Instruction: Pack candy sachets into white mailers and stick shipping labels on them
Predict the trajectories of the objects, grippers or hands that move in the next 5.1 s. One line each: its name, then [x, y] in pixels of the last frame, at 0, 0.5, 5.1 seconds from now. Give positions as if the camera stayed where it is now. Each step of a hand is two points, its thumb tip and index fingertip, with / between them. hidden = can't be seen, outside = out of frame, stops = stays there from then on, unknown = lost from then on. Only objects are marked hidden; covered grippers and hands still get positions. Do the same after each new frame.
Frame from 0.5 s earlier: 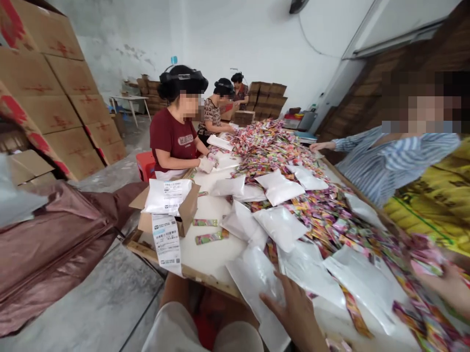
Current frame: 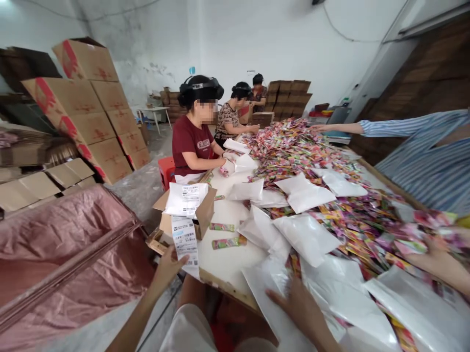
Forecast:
white mailer: [273, 296] [250, 258] hidden
left hand: [187, 252]/[183, 246] [176, 249]/[174, 237] unknown

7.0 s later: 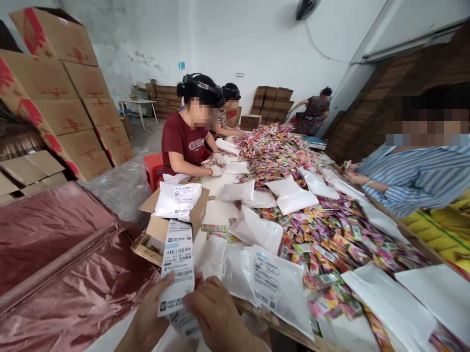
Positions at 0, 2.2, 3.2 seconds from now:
strip of shipping labels: [178, 269] [189, 273] [181, 273]
white mailer: [257, 230] [257, 230] [257, 295]
right hand: [193, 302]/[184, 304] [212, 305]/[201, 306] [240, 260]/[248, 249]

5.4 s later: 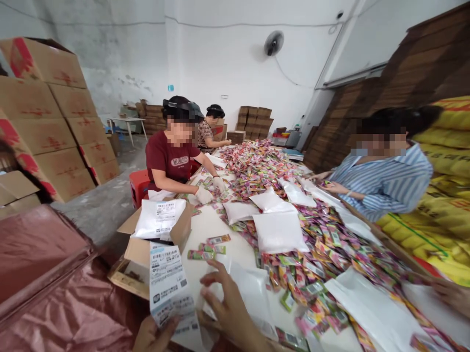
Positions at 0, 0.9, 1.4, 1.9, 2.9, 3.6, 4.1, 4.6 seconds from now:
strip of shipping labels: [169, 286] hidden hidden [163, 295] [138, 273] hidden hidden [147, 285]
white mailer: [248, 296] [239, 284] [204, 281] stops
white mailer: [279, 232] [279, 232] [275, 230] [299, 284] [273, 305] stops
white mailer: [270, 201] [270, 201] [270, 201] [270, 201] [270, 201] [270, 201] [275, 199] [285, 207]
right hand: [204, 294]/[202, 274] [228, 295]/[227, 265] [289, 229]/[300, 228] [288, 290]/[284, 291] [279, 292]/[275, 295] [262, 251]/[265, 244] [286, 195]/[290, 195] [314, 195]/[310, 193]

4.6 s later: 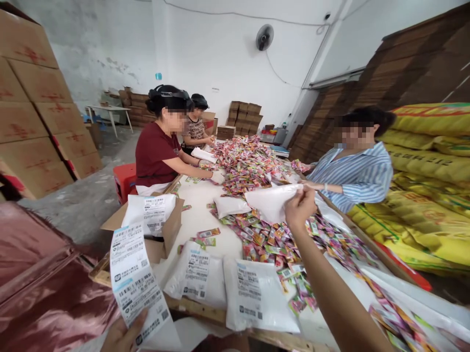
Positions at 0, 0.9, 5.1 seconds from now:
strip of shipping labels: [135, 284] [148, 288] hidden
white mailer: [273, 202] [222, 288] hidden
white mailer: [231, 206] [231, 206] [226, 225]
left hand: [151, 307]/[149, 303] [157, 316]/[157, 301] unknown
right hand: [299, 191]/[295, 188] [212, 250]/[206, 244] [245, 214]/[242, 216]

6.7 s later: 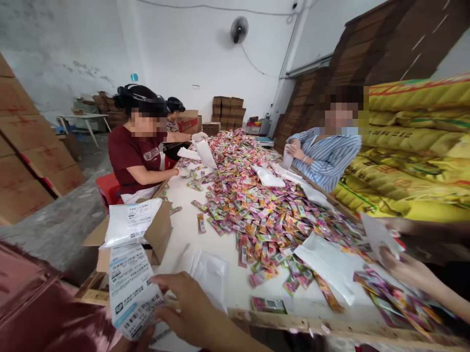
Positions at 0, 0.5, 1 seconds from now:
strip of shipping labels: [132, 288] [119, 297] [106, 318]
right hand: [154, 320]/[152, 279] [135, 340]/[124, 348] [221, 227]/[218, 229]

